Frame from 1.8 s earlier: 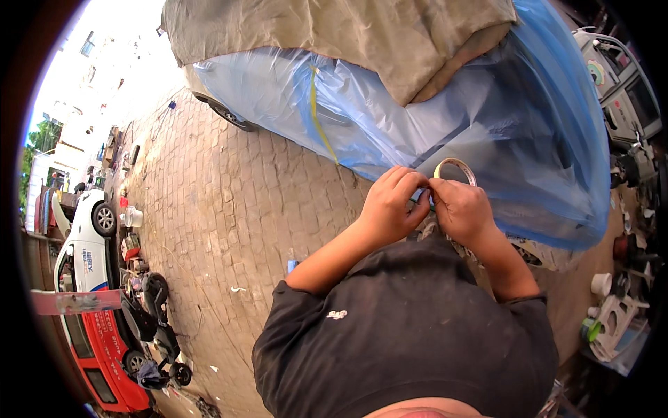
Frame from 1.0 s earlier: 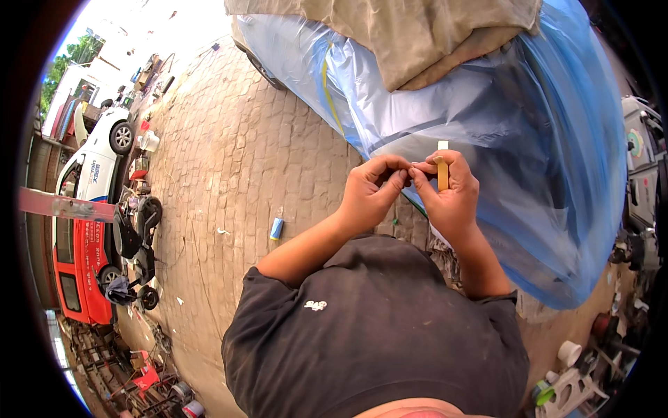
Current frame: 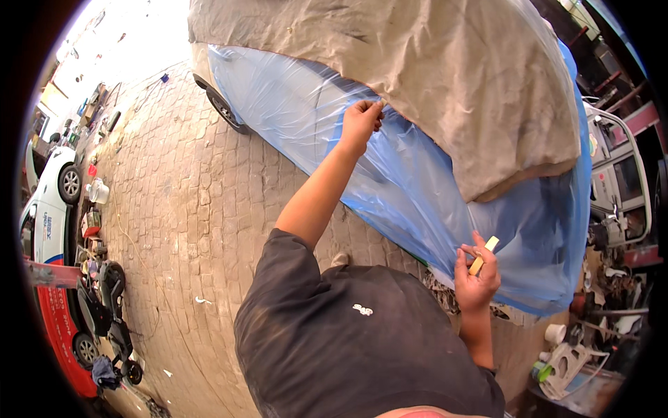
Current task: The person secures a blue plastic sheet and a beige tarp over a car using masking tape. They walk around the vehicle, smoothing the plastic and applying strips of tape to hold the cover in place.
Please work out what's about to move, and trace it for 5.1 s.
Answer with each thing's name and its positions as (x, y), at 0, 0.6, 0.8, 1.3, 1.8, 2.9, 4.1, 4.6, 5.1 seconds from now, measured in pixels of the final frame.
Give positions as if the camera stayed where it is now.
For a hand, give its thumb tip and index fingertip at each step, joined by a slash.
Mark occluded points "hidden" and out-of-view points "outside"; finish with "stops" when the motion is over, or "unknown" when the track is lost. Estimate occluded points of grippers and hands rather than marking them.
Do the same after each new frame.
roll of yellow masking tape: (483, 256) (455, 271) (445, 263) (433, 274) (453, 308) (392, 393) (436, 380) (484, 389) (528, 375)
left hand: (383, 104)/(384, 112) (388, 100)/(376, 110) (386, 102)/(372, 111) (369, 106)/(360, 119) (339, 246)/(332, 247) (450, 279)/(457, 284) (433, 286)/(433, 283) (471, 348)/(471, 344) (534, 373)/(531, 372)
right hand: (459, 253)/(476, 246) (435, 272)/(447, 264) (425, 267)/(436, 258) (408, 281)/(421, 272) (430, 313)/(448, 304) (399, 387)/(396, 389) (441, 374)/(437, 377) (487, 386)/(486, 386) (529, 376)/(528, 374)

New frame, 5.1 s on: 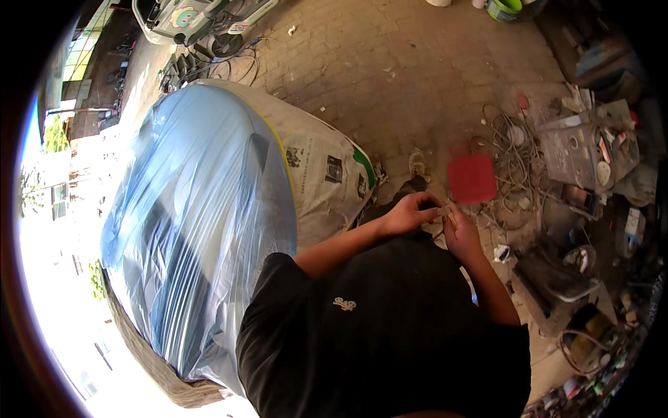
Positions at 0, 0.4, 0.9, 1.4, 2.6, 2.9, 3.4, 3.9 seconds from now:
roll of yellow masking tape: (447, 212) (414, 96) outside outside hidden hidden (206, 19) (159, 44)
roll of blue masking film: hidden outside outside outside hidden hidden (194, 20) (146, 45)
left hand: (439, 212)/(440, 207) (454, 81)/(446, 85) outside/(367, 1) outside (248, 38)/(250, 38) (248, 38)/(250, 39) (198, 27)/(201, 33) (155, 52)/(157, 52)
right hand: (445, 218)/(448, 202) (451, 96)/(452, 83) outside outside (270, 5)/(270, 3) (267, 5)/(267, 3) (206, 19)/(207, 20) (158, 45)/(160, 45)

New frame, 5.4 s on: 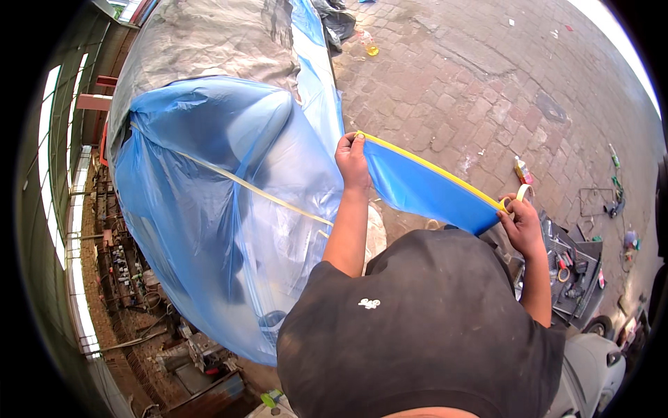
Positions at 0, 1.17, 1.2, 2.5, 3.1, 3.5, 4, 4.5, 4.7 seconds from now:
roll of yellow masking tape: (523, 194) (376, 14) (374, 14) (328, 44) (324, 47) (324, 48) (329, 48) (334, 56) hidden
roll of blue masking film: (488, 219) (371, 29) (369, 29) (328, 52) (327, 55) (327, 57) (329, 57) (332, 65) (334, 66)
blue plastic strip with yellow tape edge: (423, 183) (319, 24) (317, 23) (292, 33) (296, 37) (284, 43) (290, 49) stops
left hand: (358, 134)/(359, 134) (271, 21)/(269, 24) (271, 19)/(269, 22) (271, 13)/(270, 11) (281, 21)/(272, 13) (298, 34)/(287, 26) (309, 46)/(301, 37) stops
right hand: (500, 215)/(510, 215) (368, 21)/(378, 23) (366, 20)/(376, 22) (328, 49)/(332, 48) (319, 51)/(326, 52) (319, 52)/(326, 54) (326, 53)/(327, 53) (327, 60)/(334, 62) (327, 61)/(334, 64)

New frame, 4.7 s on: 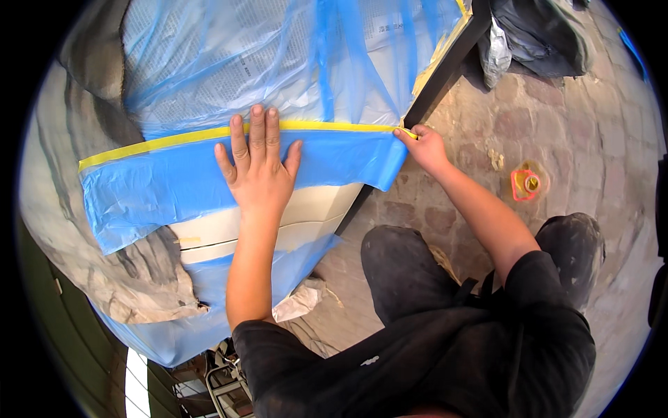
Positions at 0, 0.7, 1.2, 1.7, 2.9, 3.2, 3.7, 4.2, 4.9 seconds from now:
blue plastic strip with yellow tape edge: (230, 176) (248, 167) (242, 167) (240, 170) (248, 150) (242, 162) stops
left hand: (295, 142)/(269, 108) (384, 162)/(392, 130) (374, 165)/(383, 134) (381, 164)/(383, 132) (118, 131)/(69, 179) (422, 144)/(427, 127) (406, 142)/(409, 128) (410, 144)/(413, 133) (408, 140)/(407, 136)
right hand: (395, 132)/(410, 145) (403, 136)/(417, 149) (398, 137)/(410, 147) (396, 133)/(411, 146) (402, 126)/(417, 138) (401, 133)/(405, 134) (409, 142)/(412, 141) stops

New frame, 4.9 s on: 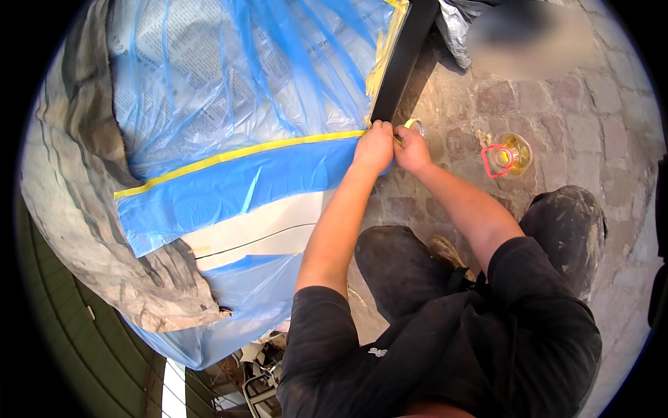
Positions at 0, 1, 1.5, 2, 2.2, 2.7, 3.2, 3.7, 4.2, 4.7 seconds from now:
roll of yellow masking tape: (413, 127) (405, 138) (403, 143) hidden hidden hidden (391, 184) (402, 150) (410, 124) (406, 128)
roll of blue masking film: hidden (390, 162) (392, 164) (390, 172) (390, 170) (392, 174) (378, 194) (474, 211) (484, 195) (494, 179)
left hand: (387, 137)/(386, 133) (389, 140)/(393, 120) (385, 139)/(385, 137) (387, 141)/(384, 140) (385, 143)/(383, 139) (384, 148)/(385, 138) (385, 142)/(387, 135) (391, 145)/(400, 133) (404, 184)/(407, 172) (418, 202)/(419, 189)
right hand: (390, 138)/(392, 135) (395, 140)/(398, 128) (395, 149)/(397, 143) (394, 149)/(394, 147) (393, 150)/(393, 147) (396, 160)/(397, 156) (392, 212)/(391, 208) (459, 198)/(457, 194) (384, 138)/(399, 130) (385, 127)/(394, 135)

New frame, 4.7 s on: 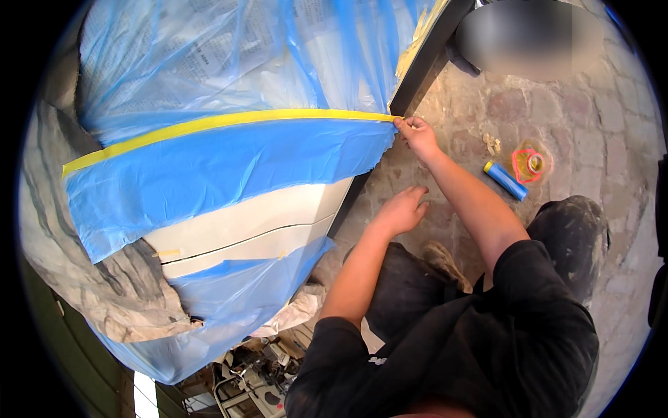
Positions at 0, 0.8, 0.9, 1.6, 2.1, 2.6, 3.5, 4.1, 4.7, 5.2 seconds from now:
roll of yellow masking tape: (415, 123) (433, 104) (425, 98) (380, 108) (385, 109) (387, 112) (386, 110) (374, 181) (373, 103) (371, 106)
blue plastic strip with yellow tape edge: (219, 162) (225, 152) (224, 149) (203, 153) (207, 156) (208, 157) (209, 163) (216, 159) (216, 165) (242, 160)
left hand: (425, 205)/(424, 190) (387, 163)/(371, 149) (376, 155)/(354, 139) (328, 146)/(300, 136) (341, 139)/(331, 137) (340, 127)/(339, 136) (329, 133)/(329, 138) (355, 166)/(334, 138) (353, 180)/(309, 166) (354, 181)/(317, 164)
right hand: (393, 120)/(400, 130) (404, 102)/(409, 104) (391, 104)/(398, 105) (353, 138)/(359, 133) (357, 136)/(361, 130) (362, 143)/(365, 138) (358, 141)/(359, 130) (352, 212)/(336, 189) (337, 134)/(338, 123) (347, 144)/(348, 137)

